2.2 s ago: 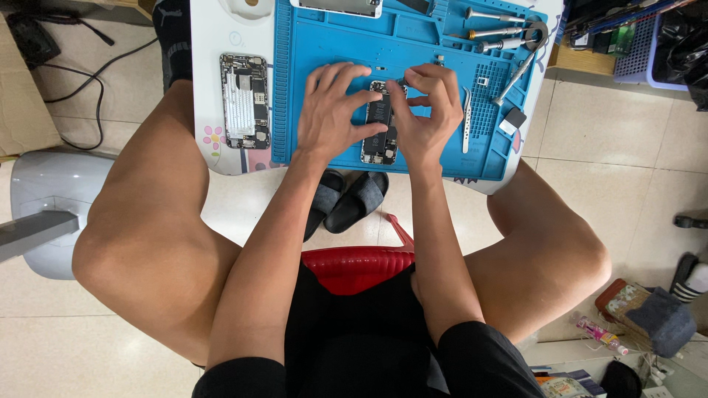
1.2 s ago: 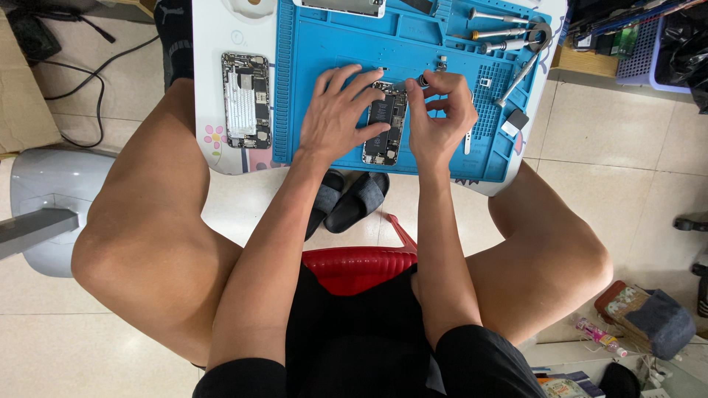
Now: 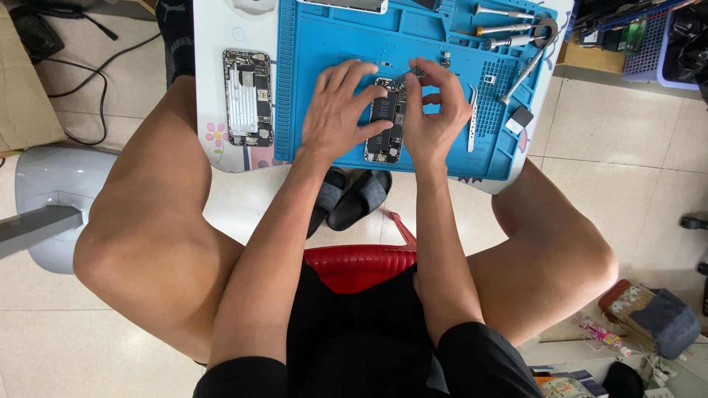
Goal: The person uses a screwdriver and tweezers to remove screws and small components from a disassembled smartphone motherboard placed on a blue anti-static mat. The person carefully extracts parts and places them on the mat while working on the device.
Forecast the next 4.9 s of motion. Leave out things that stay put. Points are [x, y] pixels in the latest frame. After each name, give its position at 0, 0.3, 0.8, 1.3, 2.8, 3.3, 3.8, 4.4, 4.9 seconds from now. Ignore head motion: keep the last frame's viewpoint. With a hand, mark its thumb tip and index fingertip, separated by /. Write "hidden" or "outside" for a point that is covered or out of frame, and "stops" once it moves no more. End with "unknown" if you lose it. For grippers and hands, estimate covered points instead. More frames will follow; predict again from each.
left hand: [389, 124]/[381, 95] [390, 122]/[382, 94] [390, 123]/[382, 94] [390, 124]/[383, 94] [390, 128]/[382, 95] [391, 126]/[379, 86] [395, 118]/[379, 73] [394, 117]/[385, 69] [394, 117]/[385, 70]
right hand: [411, 78]/[415, 66] [410, 80]/[411, 67] [413, 75]/[418, 62] [418, 64]/[432, 91] [421, 71]/[437, 51] [442, 72]/[460, 62] [434, 73]/[450, 63] stops

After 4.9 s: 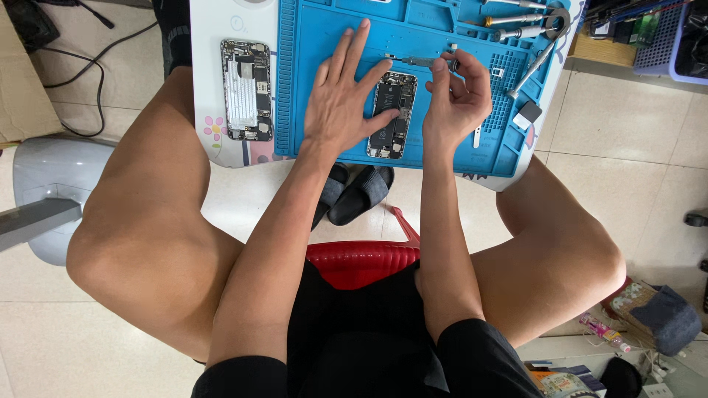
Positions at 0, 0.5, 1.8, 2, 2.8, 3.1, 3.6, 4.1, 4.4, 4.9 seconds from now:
silver precision screwdriver: [426, 62] [469, 61] [474, 138] stops
curved metal tweezers: [477, 135] hidden [481, 118] [480, 119] [500, 84] [447, 88] [421, 98] stops
left hand: [398, 110]/[390, 60] [399, 111]/[391, 56] [398, 113]/[385, 81] [399, 114]/[385, 80] [399, 112]/[384, 76] [398, 112]/[383, 78] [395, 113]/[381, 88] stops
right hand: [439, 66]/[455, 55] [498, 63]/[516, 53] [486, 105]/[489, 104] [483, 104]/[484, 105] [504, 77]/[500, 74] [453, 77]/[442, 83] [412, 88]/[408, 83] stops

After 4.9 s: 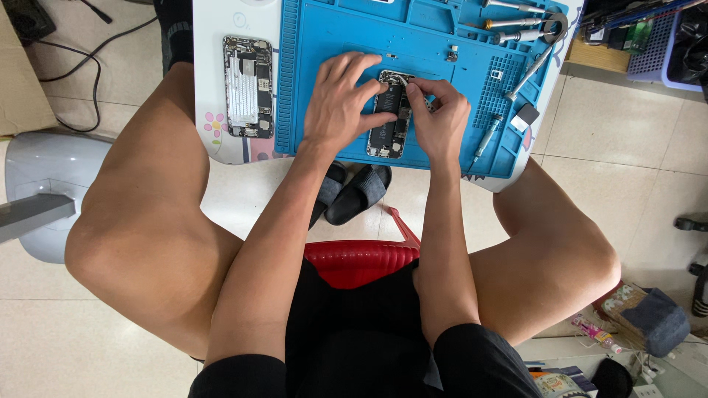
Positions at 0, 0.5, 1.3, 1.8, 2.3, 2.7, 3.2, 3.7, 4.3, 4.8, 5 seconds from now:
curved metal tweezers: [423, 97] [422, 97] [423, 98] [430, 97] [425, 98] [425, 98] [425, 98] [425, 97] [427, 96] [432, 84] [432, 77]
left hand: [395, 116]/[382, 88] [396, 116]/[382, 88] [395, 118]/[379, 84] [396, 117]/[381, 79] [397, 115]/[382, 74] [397, 115]/[384, 74] [396, 115]/[383, 74] [396, 114]/[383, 74] [396, 115]/[385, 67] [395, 116]/[382, 75] [395, 118]/[386, 78]
right hand: [412, 87]/[410, 82] [411, 87]/[410, 81] [410, 87]/[410, 80] [418, 84]/[416, 81] [414, 84]/[412, 83] [414, 84]/[411, 82] [413, 85]/[411, 83] [415, 83]/[413, 81] [413, 85]/[413, 81] [425, 77]/[428, 73] [429, 72]/[431, 67]

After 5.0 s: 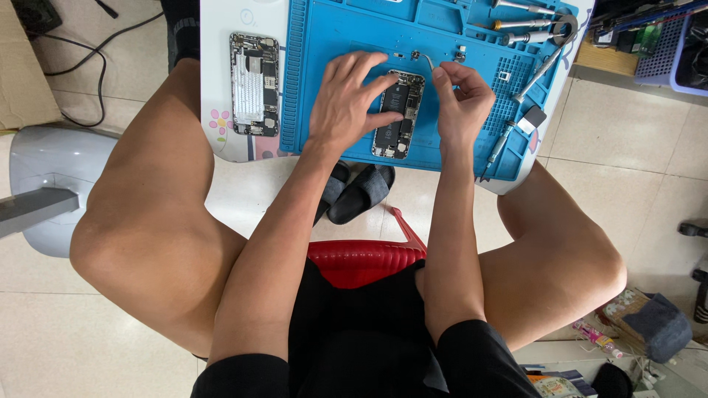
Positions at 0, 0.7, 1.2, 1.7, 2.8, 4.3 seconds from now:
curved metal tweezers: [440, 76] [433, 63] [431, 64] [431, 63] [436, 64] [440, 68]
small dark metal bracket: [415, 54] [404, 42] stops
right hand: [438, 71]/[440, 66] [428, 55]/[429, 52] [427, 55]/[427, 52] [427, 55]/[427, 54] [435, 57]/[434, 58] [440, 66]/[435, 59]

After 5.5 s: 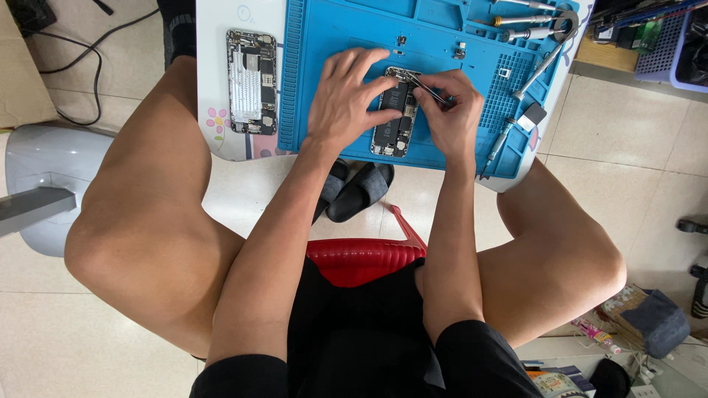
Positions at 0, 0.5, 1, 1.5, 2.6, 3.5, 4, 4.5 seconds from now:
curved metal tweezers: [433, 93] [435, 92] [427, 75] [425, 75] [428, 76] [430, 79] [433, 81] [447, 67]
right hand: [418, 87]/[419, 80] [422, 83]/[422, 78] [417, 73]/[419, 66] [416, 73]/[418, 67] [419, 73]/[421, 67] [420, 74]/[420, 69] [422, 75]/[423, 70] [453, 70]/[443, 70]

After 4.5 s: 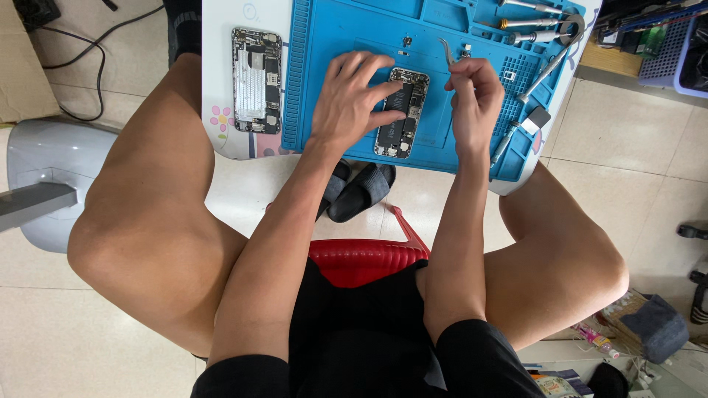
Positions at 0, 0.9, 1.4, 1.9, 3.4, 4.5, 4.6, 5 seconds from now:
curved metal tweezers: [454, 67] [465, 69] [451, 62] [449, 63] [448, 62] [481, 71] [497, 79] [467, 89]
right hand: [459, 71]/[450, 71] [446, 60]/[441, 62] [432, 55]/[426, 65] [431, 56]/[425, 64] [433, 60]/[434, 49] [473, 65]/[465, 59] [492, 71]/[479, 69] [474, 90]/[459, 81]

